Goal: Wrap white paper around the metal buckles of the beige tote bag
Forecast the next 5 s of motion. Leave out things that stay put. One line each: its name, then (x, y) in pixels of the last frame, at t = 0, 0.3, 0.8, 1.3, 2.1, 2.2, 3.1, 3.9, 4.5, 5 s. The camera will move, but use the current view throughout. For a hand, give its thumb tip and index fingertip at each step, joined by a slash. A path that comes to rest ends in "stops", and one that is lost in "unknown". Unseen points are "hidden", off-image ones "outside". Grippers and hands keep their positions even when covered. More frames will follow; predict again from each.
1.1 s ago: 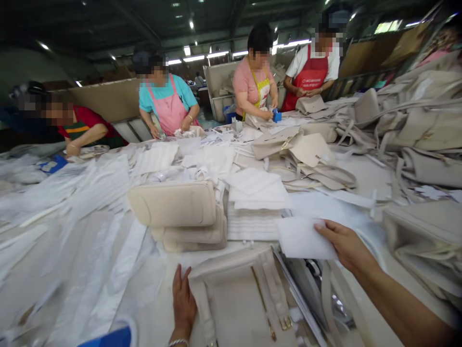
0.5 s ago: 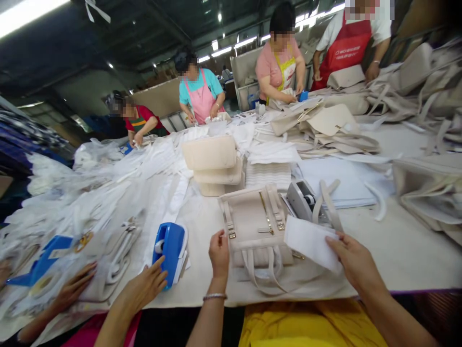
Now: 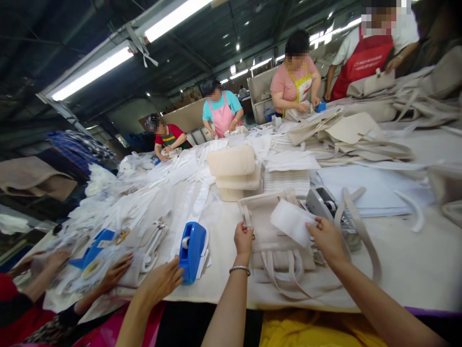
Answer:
white wrapping paper sheet: (293, 222) (285, 229) (271, 223) (262, 233) (245, 223) (245, 224) (245, 225) (242, 223) (241, 228) (241, 229)
white wrapping paper sheet: hidden hidden hidden (279, 225) (273, 233) stops
left hand: (252, 230)/(246, 224) (252, 230)/(250, 228) (243, 218)/(243, 221) (243, 222)/(243, 222) (244, 223)/(244, 221) (245, 224)/(245, 222) (248, 226)/(245, 224) (241, 224)/(244, 228) (243, 227)/(244, 226) (240, 231)/(243, 225)
right hand: (307, 227)/(311, 219) (299, 230)/(300, 218) (283, 221)/(285, 219) (262, 240)/(261, 236) (250, 231)/(250, 224) (248, 232)/(249, 226) (253, 236)/(250, 226) (248, 239)/(241, 233) (250, 222)/(249, 222) (241, 224)/(244, 226)

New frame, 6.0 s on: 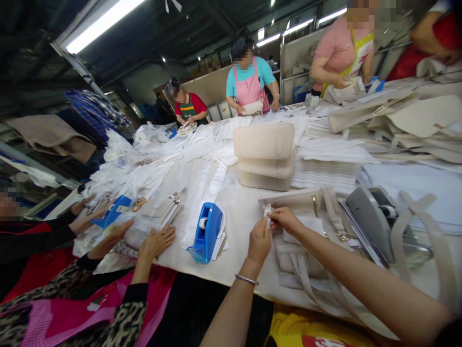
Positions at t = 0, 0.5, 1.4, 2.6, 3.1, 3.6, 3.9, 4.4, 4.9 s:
white wrapping paper sheet: (268, 218) (268, 222) (275, 223) (279, 223) (277, 223) (276, 223) (275, 219) (272, 218) (272, 225)
left hand: (267, 225)/(268, 217) (269, 214)/(275, 221) (281, 215)/(278, 219) (283, 216)/(280, 221) (281, 217)/(280, 221) (278, 217)/(278, 223) (277, 218)/(278, 223) (274, 220)/(277, 225) (269, 218)/(275, 223)

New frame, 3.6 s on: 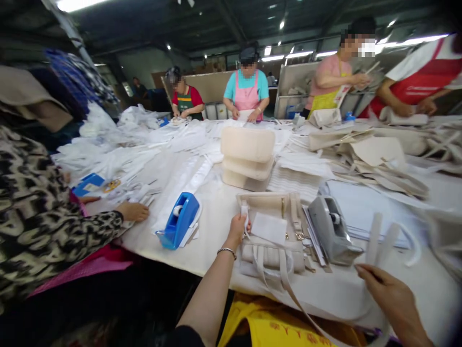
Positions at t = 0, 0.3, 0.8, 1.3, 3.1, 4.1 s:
white wrapping paper sheet: (245, 218) (245, 214) (243, 213) (241, 219) (241, 220) (236, 225)
left hand: (248, 213)/(248, 218) (247, 214)/(248, 218) (244, 215)/(246, 220) (239, 212)/(245, 217) (237, 220)/(242, 224) (236, 237)/(240, 238)
right hand: (355, 265)/(354, 264) (259, 217)/(262, 223) (244, 210)/(249, 214) (239, 211)/(247, 215) (246, 226)/(246, 234) (234, 234)/(240, 237)

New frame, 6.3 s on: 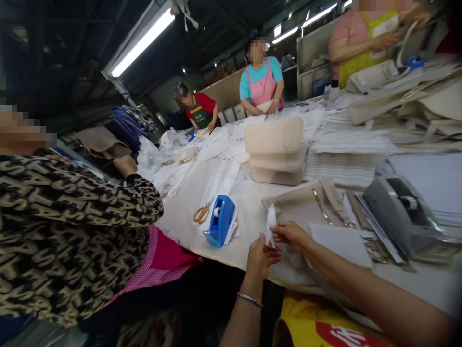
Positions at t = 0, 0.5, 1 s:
left hand: (262, 235)/(272, 238) (273, 237)/(280, 245) (278, 239)/(284, 246)
right hand: (271, 228)/(274, 232) (274, 234)/(276, 239) (280, 242)/(284, 253)

